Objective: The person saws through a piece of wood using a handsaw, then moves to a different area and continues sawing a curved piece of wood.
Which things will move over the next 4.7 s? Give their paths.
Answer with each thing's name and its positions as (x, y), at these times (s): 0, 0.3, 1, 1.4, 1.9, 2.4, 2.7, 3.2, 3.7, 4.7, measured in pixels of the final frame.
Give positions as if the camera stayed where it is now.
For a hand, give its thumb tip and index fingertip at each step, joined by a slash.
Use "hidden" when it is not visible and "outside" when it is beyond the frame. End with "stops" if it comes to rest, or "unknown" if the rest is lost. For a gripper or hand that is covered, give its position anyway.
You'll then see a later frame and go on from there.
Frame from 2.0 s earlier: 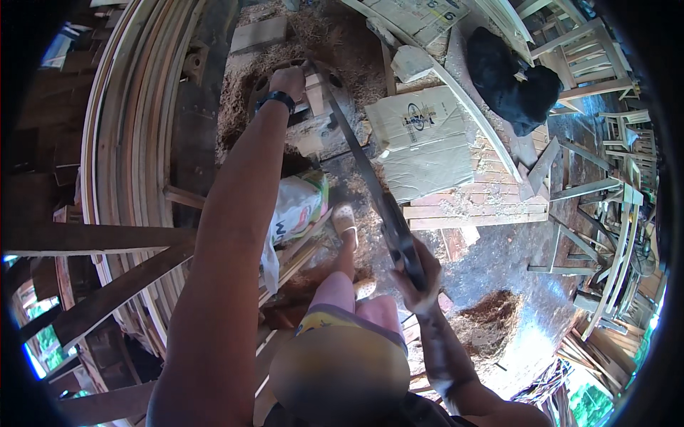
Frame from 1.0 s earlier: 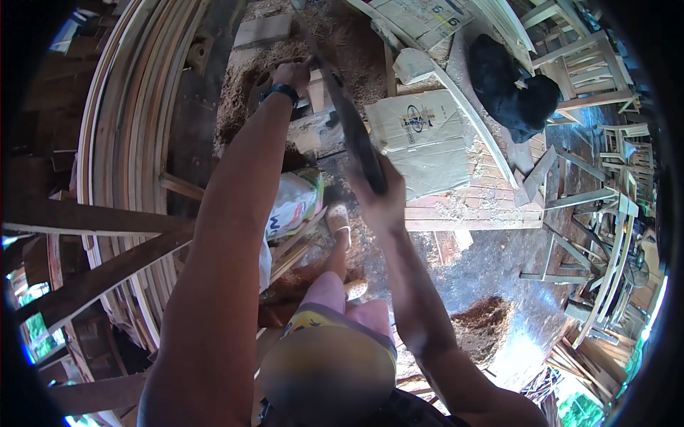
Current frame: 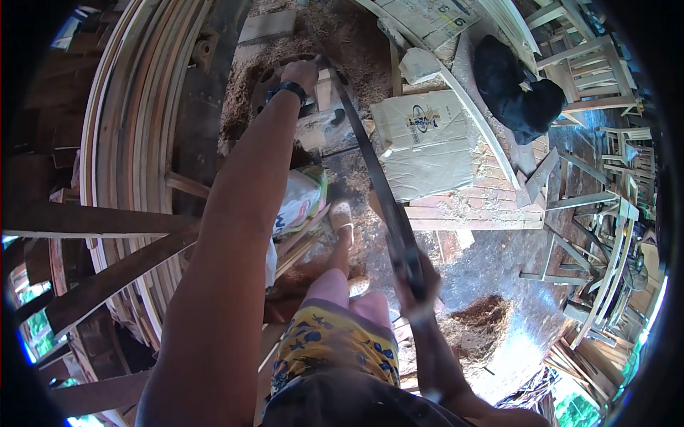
handsaw with dark handle: (379, 181) (353, 117) (355, 123) (353, 128) (382, 203) (337, 77) (351, 117) (344, 103) (383, 198) (348, 105)
left hand: (310, 70)/(311, 69) (313, 66)/(317, 58) (313, 69)/(313, 63) (313, 70)/(314, 63) (308, 73)/(304, 77) (306, 57)/(312, 69) (312, 67)/(306, 66) stops
right hand: (397, 260)/(403, 234) (368, 198)/(379, 172) (369, 197)/(378, 172) (369, 200)/(381, 170) (400, 296)/(408, 268) (345, 132)/(356, 113) (365, 196)/(374, 171) (356, 173)/(369, 147) (402, 277)/(409, 247) (361, 175)/(369, 154)

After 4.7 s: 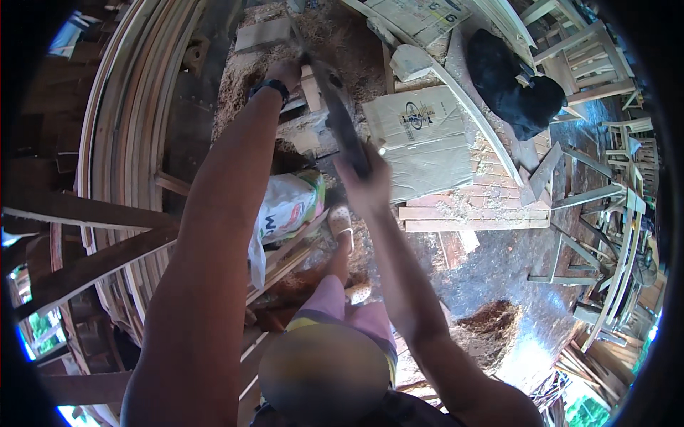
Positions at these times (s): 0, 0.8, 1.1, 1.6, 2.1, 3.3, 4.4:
handsaw with dark handle: (329, 96) (359, 173) (339, 122) (373, 198) (352, 160) (320, 75) (336, 114)
left hand: (300, 70)/(301, 57) (296, 75)/(292, 74) (300, 68)/(300, 69) (297, 72)/(294, 72) (298, 70)/(296, 70) (301, 62)/(300, 61) (301, 74)/(296, 74)
right hand: (345, 167)/(353, 146) (375, 255)/(387, 221) (356, 194)/(368, 166) (400, 297)/(408, 261) (369, 235)/(382, 201) (330, 131)/(343, 112) (352, 177)/(364, 155)

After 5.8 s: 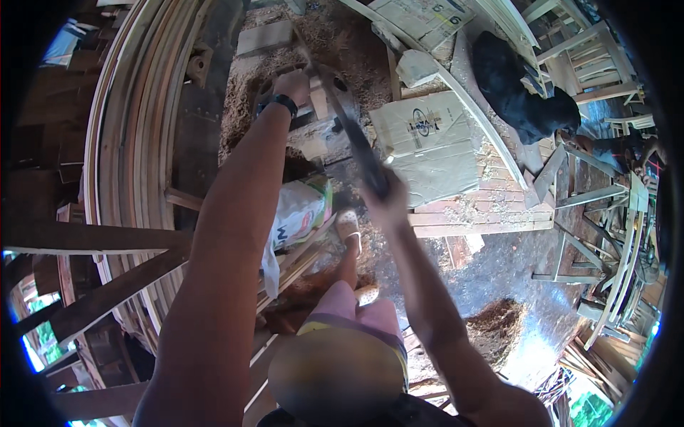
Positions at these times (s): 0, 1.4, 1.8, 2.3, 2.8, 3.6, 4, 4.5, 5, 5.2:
handsaw with dark handle: (342, 115) (322, 81) (383, 218) (361, 167) (320, 77) (348, 149) (331, 104) (374, 201) (369, 193) (371, 187)
left hand: (313, 75)/(307, 76) (307, 76)/(304, 72) (308, 62)/(308, 77) (299, 70)/(302, 78) (301, 76)/(296, 77) (304, 70)/(302, 73) (294, 93)/(300, 86) (306, 63)/(307, 81) (306, 73)/(303, 76) (309, 71)/(310, 73)
right hand: (364, 186)/(372, 162) (334, 134)/(346, 117) (409, 308)/(422, 277) (378, 247)/(400, 211) (332, 138)/(345, 120) (365, 224)/(376, 197) (348, 168)/(359, 145) (400, 294)/(408, 263) (394, 279)/(403, 252) (397, 268)/(402, 240)

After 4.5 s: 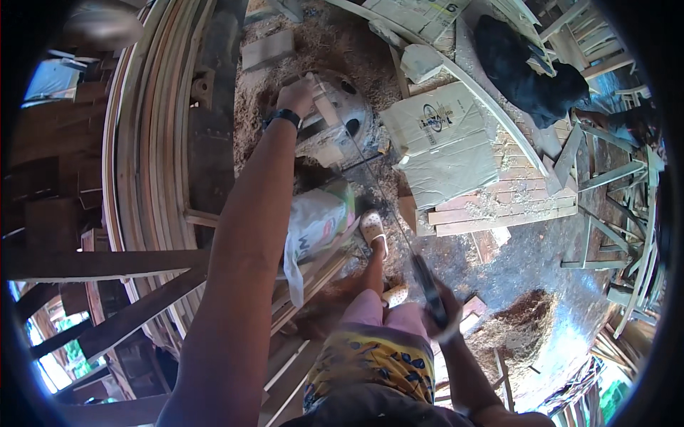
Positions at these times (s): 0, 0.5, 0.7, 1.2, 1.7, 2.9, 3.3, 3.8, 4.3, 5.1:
handsaw with dark handle: (389, 205) (383, 197) (385, 192) (390, 207) (355, 150) (323, 93) (377, 198) (371, 190) (331, 106) (363, 176)
left hand: (307, 73)/(312, 89) (309, 83)/(306, 85) (311, 80)/(313, 82) (313, 78)/(309, 79) (308, 87)/(303, 89) (308, 92)/(300, 86) (307, 75)/(312, 84) (308, 75)/(310, 91) (301, 87)/(303, 90) (302, 91)/(296, 99)
right hand: (421, 297)/(428, 265) (415, 282)/(423, 254) (416, 271)/(421, 242) (421, 302)/(430, 271) (381, 220)/(388, 194) (348, 163)/(358, 142) (414, 293)/(425, 260) (411, 296)/(424, 262) (352, 177)/(365, 148) (398, 264)/(410, 232)

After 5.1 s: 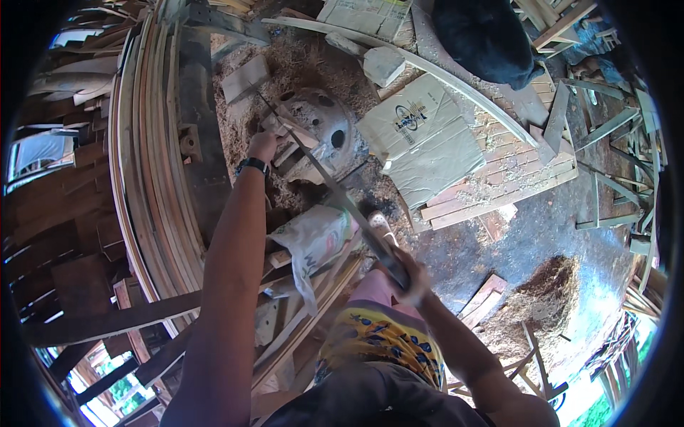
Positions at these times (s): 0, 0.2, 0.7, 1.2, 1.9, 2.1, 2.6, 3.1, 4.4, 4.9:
handsaw with dark handle: (342, 197) (326, 176) (357, 218) (471, 321) (517, 324) (528, 341) (529, 355) (538, 322) (531, 325) (535, 338)
left hand: (278, 125)/(276, 131) (279, 125)/(279, 129) (275, 121)/(280, 127) (283, 134)/(290, 138) (359, 298)/(359, 290) (372, 287)/(372, 279) (413, 248)/(410, 239) (409, 257)/(402, 248) (407, 268)/(396, 257) (408, 271)/(394, 259)
right hand: (388, 269)/(394, 239) (373, 241)/(377, 212) (407, 304)/(413, 275) (481, 392)/(493, 370) (524, 358)/(532, 337) (524, 355)/(540, 331) (505, 375)/(541, 345) (521, 343)/(550, 316) (513, 344)/(542, 323) (522, 365)/(540, 335)

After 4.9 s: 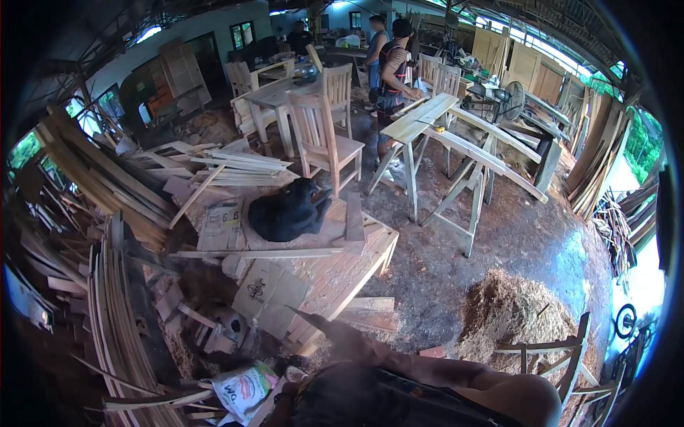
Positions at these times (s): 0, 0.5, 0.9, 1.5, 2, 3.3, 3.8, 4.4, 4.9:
left hand: (304, 379)/(296, 379) (306, 379)/(296, 378) (308, 379)/(296, 378) (308, 379)/(295, 377) (308, 379)/(300, 376) (306, 374)/(295, 380) (308, 376)/(294, 385) (306, 389)/(300, 387) (302, 392)/(303, 386)

